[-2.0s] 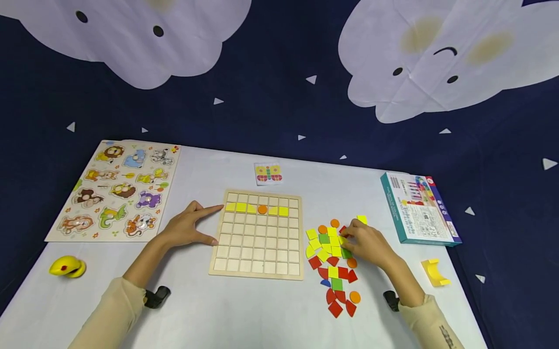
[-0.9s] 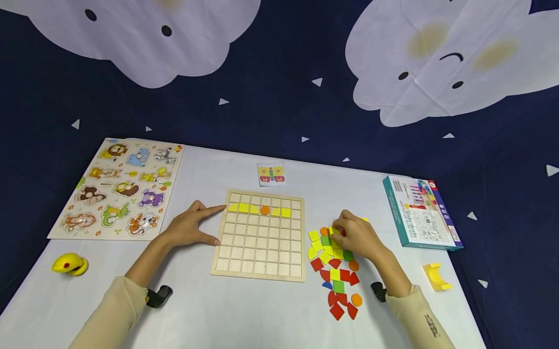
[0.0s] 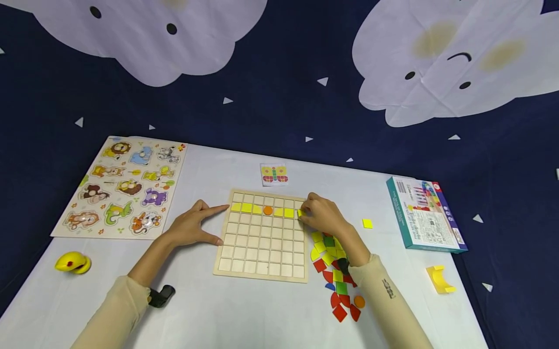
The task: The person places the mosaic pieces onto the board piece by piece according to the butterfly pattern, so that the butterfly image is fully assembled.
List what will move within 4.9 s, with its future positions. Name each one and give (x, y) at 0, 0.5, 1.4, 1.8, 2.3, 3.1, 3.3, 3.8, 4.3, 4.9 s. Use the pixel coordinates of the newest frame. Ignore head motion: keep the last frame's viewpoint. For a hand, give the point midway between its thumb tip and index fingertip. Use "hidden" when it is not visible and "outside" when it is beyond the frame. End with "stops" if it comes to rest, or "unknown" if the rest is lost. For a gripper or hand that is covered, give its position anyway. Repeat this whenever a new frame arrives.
yellow square tile: (317, 237) (317, 237) (317, 237) (317, 237) (315, 235) (292, 223) (281, 221) (255, 219) (237, 219) (232, 217)
right hand: (301, 216) (298, 215) (316, 234) (318, 237) (316, 237) (295, 226) (285, 224) (259, 222) (241, 222) (235, 218)

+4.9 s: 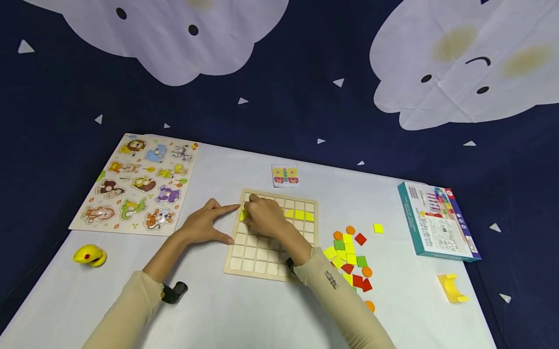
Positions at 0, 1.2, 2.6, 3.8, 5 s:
orange round tile: (338, 236) hidden (338, 234) (290, 227) (256, 217)
right hand: (246, 217) (334, 230) (339, 237) (294, 231) (256, 217)

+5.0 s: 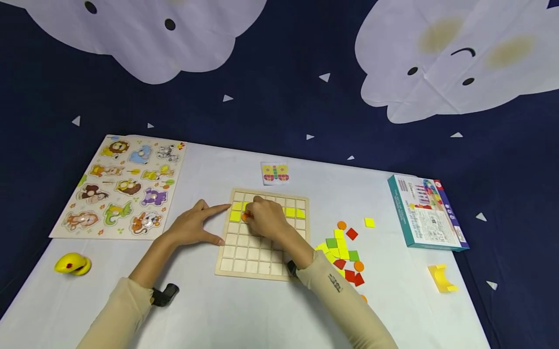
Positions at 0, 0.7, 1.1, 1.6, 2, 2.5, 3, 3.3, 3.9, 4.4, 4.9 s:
yellow square tile: (339, 234) (339, 234) (339, 234) (339, 234) (339, 234) (339, 234) (338, 234) (334, 232) (300, 225) (275, 221) (259, 219)
right hand: (246, 217) (290, 219) (329, 223) (341, 233) (340, 235) (341, 234) (340, 236) (337, 234) (303, 227) (279, 223) (263, 222)

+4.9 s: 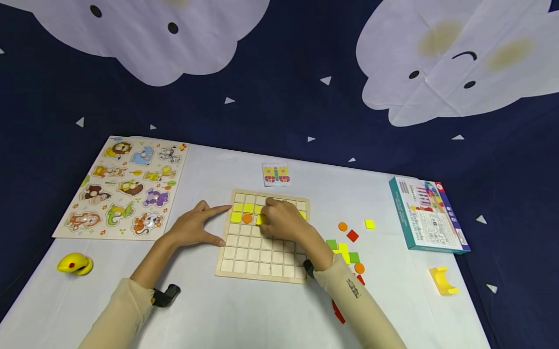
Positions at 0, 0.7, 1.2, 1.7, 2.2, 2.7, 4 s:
green square tile: (332, 244) (332, 244) (331, 244) (331, 244) (332, 243) (329, 238) (271, 221)
right hand: (264, 223) (259, 221) (290, 227) (327, 240) (333, 246) (331, 242) (274, 224)

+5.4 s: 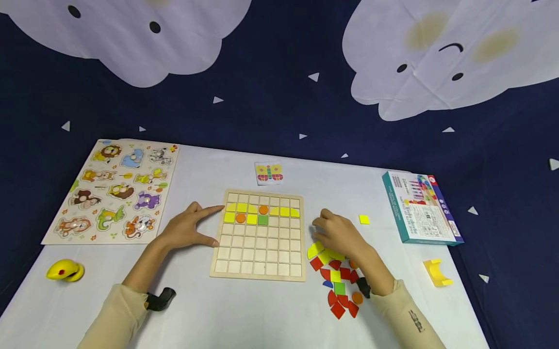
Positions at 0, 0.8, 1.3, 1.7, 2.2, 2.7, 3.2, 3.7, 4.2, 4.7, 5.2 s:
yellow square tile: hidden (337, 244) (335, 239) (316, 231) (287, 225) (274, 220) stops
orange round tile: (337, 223) (337, 223) (337, 223) (337, 223) (337, 223) (337, 223) (337, 223) (336, 222) (335, 221) (337, 222) (320, 220)
right hand: (313, 232) (339, 245) (336, 243) (316, 233) (290, 228) (278, 223) (276, 224) (307, 221) (335, 223) (338, 223) (320, 223)

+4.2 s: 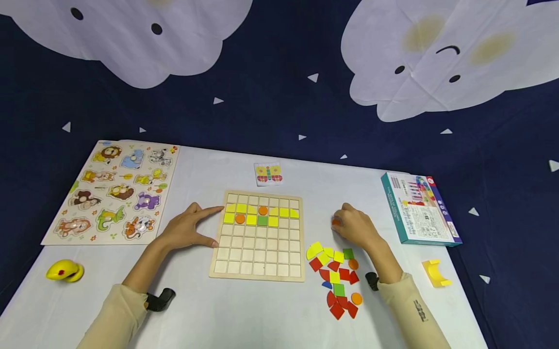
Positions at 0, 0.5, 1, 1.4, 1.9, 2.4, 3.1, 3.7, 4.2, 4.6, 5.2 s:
orange round tile: (335, 222) (336, 223) (319, 221) (296, 222) (285, 221) stops
yellow square tile: (363, 220) (363, 220) (363, 220) (363, 220) (363, 220) (363, 220) (363, 220) (363, 221) (363, 221) (344, 218) (308, 222)
right hand: (334, 223) (337, 224) (319, 224) (296, 226) (284, 224) (284, 224) (345, 219) (362, 221) (365, 224) (347, 221) (310, 224)

